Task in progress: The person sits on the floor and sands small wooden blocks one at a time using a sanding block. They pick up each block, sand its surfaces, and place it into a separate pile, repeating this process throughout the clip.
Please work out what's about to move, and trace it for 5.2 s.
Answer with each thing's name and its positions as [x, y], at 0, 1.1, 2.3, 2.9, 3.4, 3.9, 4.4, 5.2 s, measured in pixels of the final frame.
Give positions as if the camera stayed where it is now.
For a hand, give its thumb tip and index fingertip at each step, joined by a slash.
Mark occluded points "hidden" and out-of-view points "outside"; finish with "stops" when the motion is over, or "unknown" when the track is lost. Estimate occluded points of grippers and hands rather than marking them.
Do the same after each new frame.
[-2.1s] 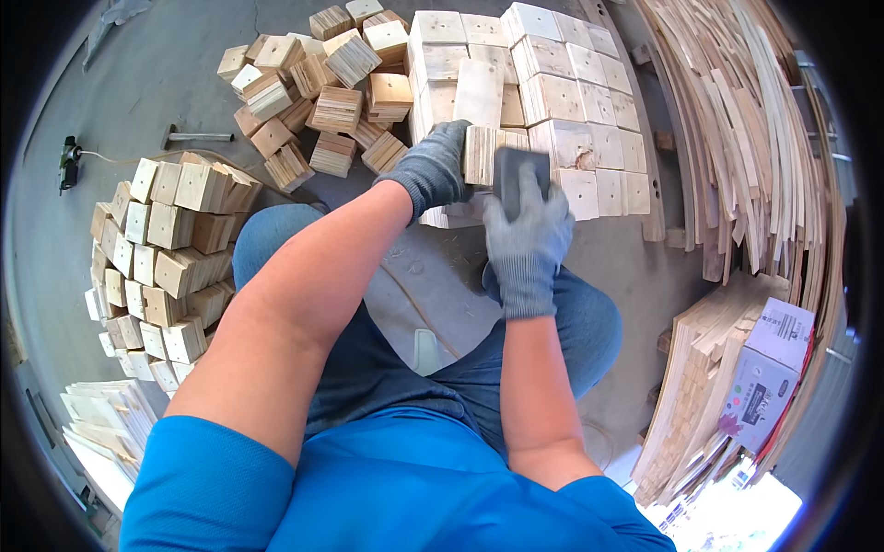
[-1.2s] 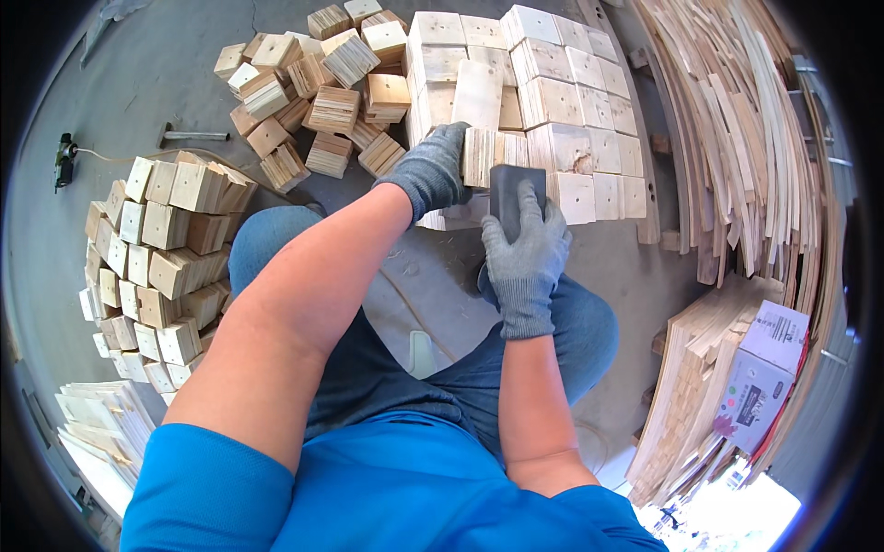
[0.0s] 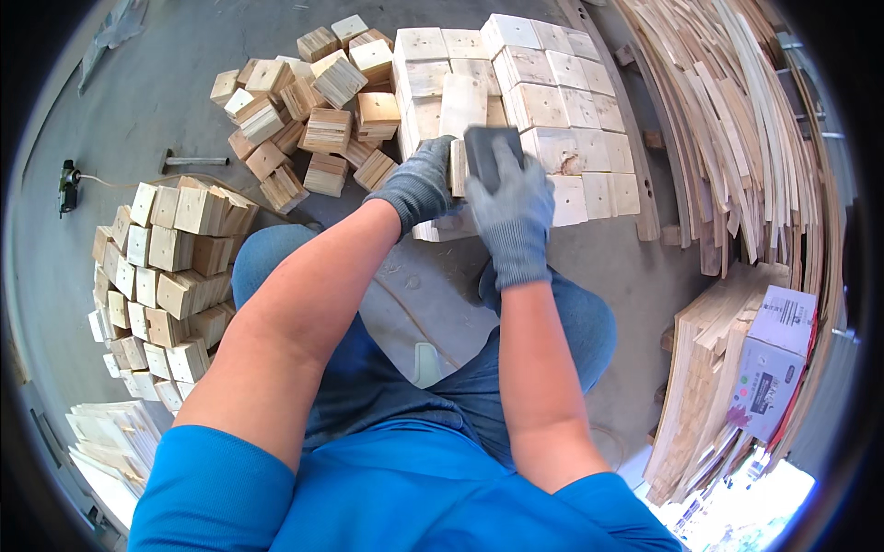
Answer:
black sanding block: [495, 159] [502, 202] [572, 150] [564, 149] [561, 154] [554, 166] [498, 198] [482, 219]
left hand: [464, 202]/[456, 143] [468, 201]/[461, 149] [464, 207]/[451, 123] [466, 191]/[483, 132] [457, 195]/[479, 157] [451, 220]/[449, 139] [461, 220]/[441, 143] [466, 219]/[450, 153]
right hand: [473, 182]/[504, 143] [478, 229]/[512, 188] [554, 167]/[588, 147] [549, 167]/[584, 144] [547, 172]/[583, 148] [540, 184]/[574, 158] [483, 233]/[510, 184] [467, 255]/[492, 209]

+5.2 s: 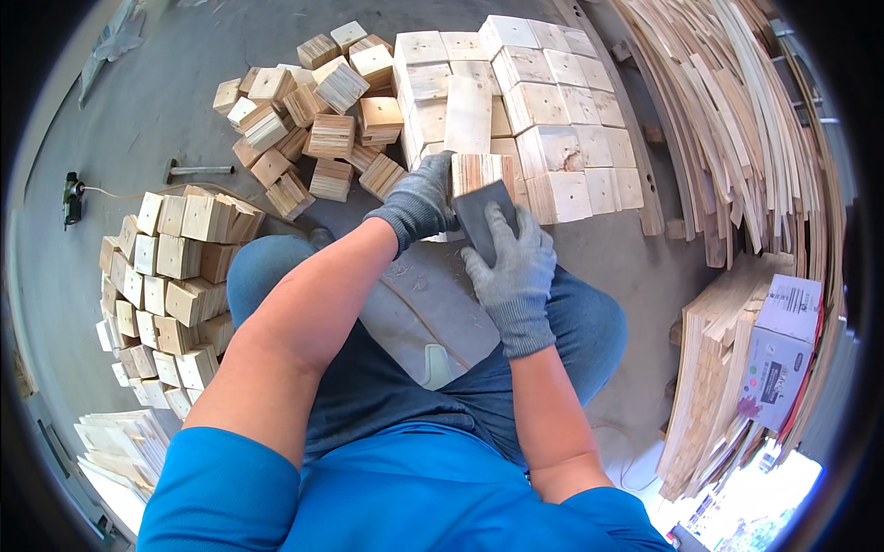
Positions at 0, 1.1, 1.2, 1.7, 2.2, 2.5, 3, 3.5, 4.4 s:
black sanding block: [488, 218] [495, 141] [499, 129] [507, 219] [519, 168] [521, 223] [539, 134] [567, 162] [567, 158]
left hand: [471, 220]/[454, 155] [466, 219]/[452, 154] [466, 219]/[453, 154] [468, 222]/[454, 155] [466, 224]/[453, 156] [467, 222]/[454, 156] [468, 224]/[454, 158] [472, 218]/[453, 135] [462, 215]/[490, 164]
right hand: [474, 254]/[497, 208] [484, 168]/[507, 128] [489, 154]/[510, 116] [491, 248]/[519, 205] [502, 193]/[532, 153] [503, 252]/[533, 210] [526, 157]/[555, 123] [556, 184]/[586, 157] [553, 183]/[586, 152]

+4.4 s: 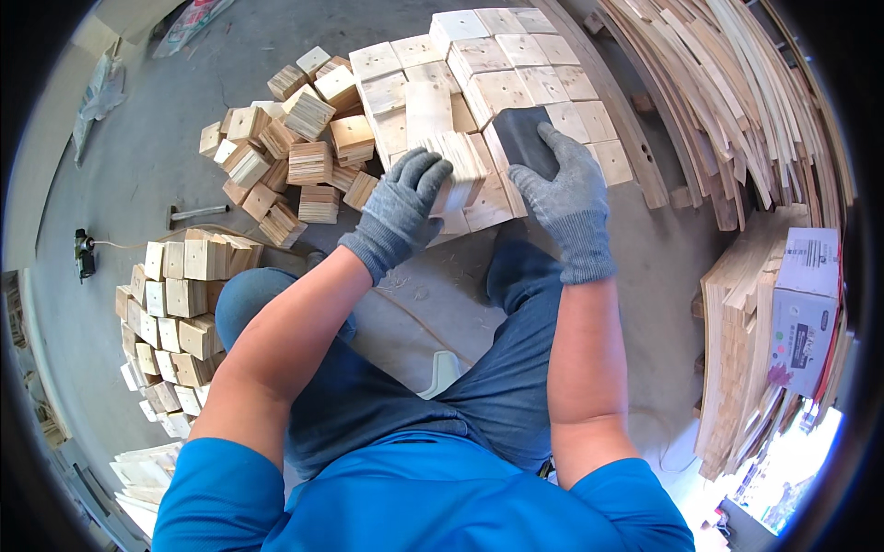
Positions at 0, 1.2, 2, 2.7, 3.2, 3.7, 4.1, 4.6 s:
black sanding block: [526, 141] [472, 127] [470, 123] [484, 129] [488, 216] [462, 146] [448, 196] [448, 179]
layered plywood block: [452, 170] [450, 181] [455, 182] [454, 183] [454, 182] [421, 180] [431, 178] [439, 187]
left hand: [434, 220]/[448, 164] [442, 220]/[423, 158] [444, 224]/[424, 158] [444, 225]/[426, 159] [440, 223]/[426, 163] [431, 213]/[416, 160] [435, 215]/[419, 159] [444, 221]/[424, 159]
right hand: [516, 171]/[546, 130] [459, 149]/[487, 110] [458, 145]/[484, 108] [469, 153]/[496, 116] [471, 244]/[502, 200] [450, 173]/[477, 139] [432, 231]/[457, 187] [435, 212]/[458, 164]

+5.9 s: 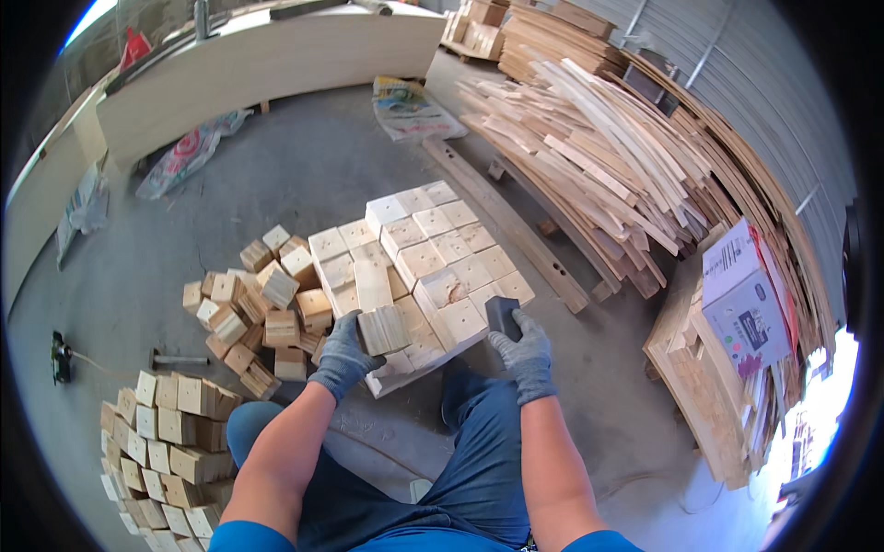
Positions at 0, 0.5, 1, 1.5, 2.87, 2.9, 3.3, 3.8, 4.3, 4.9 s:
black sanding block: [504, 319] [485, 316] [489, 317] [478, 328] [425, 321] [427, 323] [429, 315] [431, 317] [432, 320] [425, 322]
layered plywood block: [384, 330] [227, 317] [165, 359] [191, 338] [154, 394] [155, 399] [223, 497] [278, 509] [267, 490] [258, 491]
left hand: [383, 359]/[356, 312] [228, 329]/[213, 315] [157, 366]/[165, 360] [184, 347]/[190, 342] [148, 406]/[151, 402] [149, 410]/[152, 406] [222, 510]/[220, 504] [272, 514]/[272, 512] [260, 497]/[272, 496] [275, 502]/[241, 491]
right hand: [491, 336]/[515, 313] [474, 334]/[498, 308] [479, 334]/[500, 309] [467, 347]/[488, 318] [423, 340]/[432, 308] [426, 341]/[435, 308] [430, 332]/[437, 301] [432, 334]/[434, 302] stops

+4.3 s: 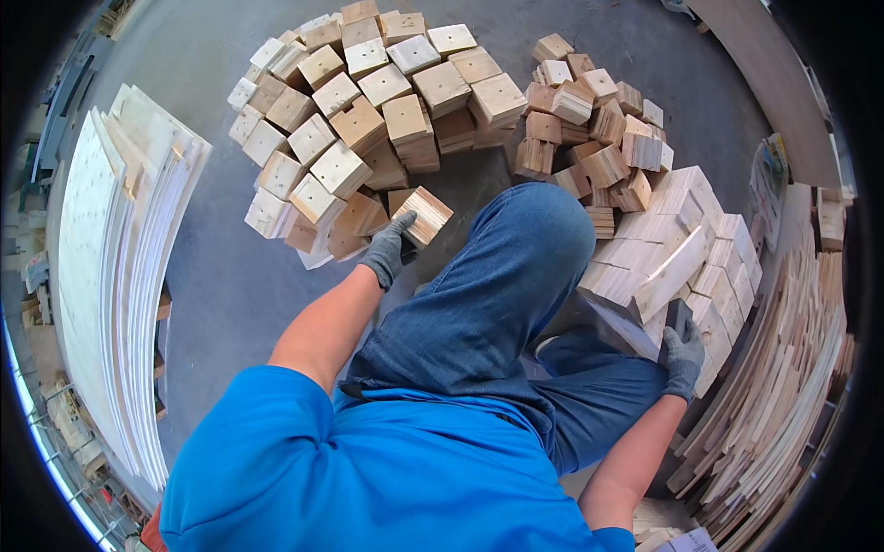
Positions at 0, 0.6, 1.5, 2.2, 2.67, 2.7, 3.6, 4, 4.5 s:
black sanding block: [678, 322] [675, 315] [673, 320] [675, 322] [682, 328] [683, 331] [695, 374] stops
layered plywood block: [421, 217] [421, 211] [405, 204] hidden hidden hidden hidden hidden hidden
left hand: [412, 214]/[413, 223] [421, 235]/[407, 192] [395, 209]/[401, 177] [399, 183]/[405, 162] [520, 115]/[526, 91] [534, 113]/[539, 91] [632, 194]/[641, 148] [627, 174]/[649, 131] [627, 159]/[642, 123]
right hand: [668, 331]/[690, 320] [664, 326]/[685, 315] [664, 331]/[684, 320] [662, 332]/[686, 324] [667, 339]/[692, 332] [669, 340]/[693, 333] [683, 376]/[699, 380] [684, 378]/[702, 376] [683, 379]/[696, 381]

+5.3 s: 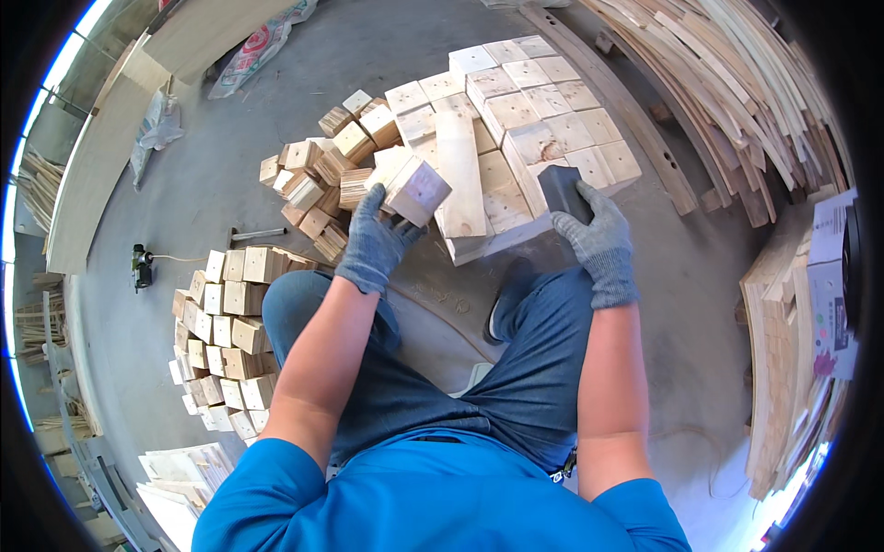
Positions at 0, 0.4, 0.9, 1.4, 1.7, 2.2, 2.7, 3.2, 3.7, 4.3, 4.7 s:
black sanding block: [565, 195] [563, 195] [552, 192] [550, 193] [550, 195] [551, 196] [547, 196] [555, 198] [487, 226] [469, 170] [464, 211]
plywood block with yellow stripe: [412, 188] [438, 207] [440, 197] [443, 195] [442, 192] [457, 187] [464, 195] [470, 203] [477, 200] [479, 201] [471, 199]
left hand: [376, 184]/[398, 185] [406, 206]/[426, 208] [428, 205]/[422, 197] [430, 202]/[424, 196] [433, 198]/[426, 196] [440, 195]/[432, 194] [455, 222]/[450, 214] [462, 241]/[423, 189] [480, 232]/[443, 179] [486, 232]/[450, 182] [468, 223]/[445, 188]
right hand: [555, 218]/[583, 187] [554, 216]/[581, 188] [545, 215]/[570, 183] [543, 217]/[567, 182] [542, 218]/[567, 185] [542, 219]/[566, 187] [541, 220]/[564, 185] [547, 220]/[572, 187] [482, 259]/[498, 211] [460, 197]/[472, 160] [458, 238]/[465, 195]

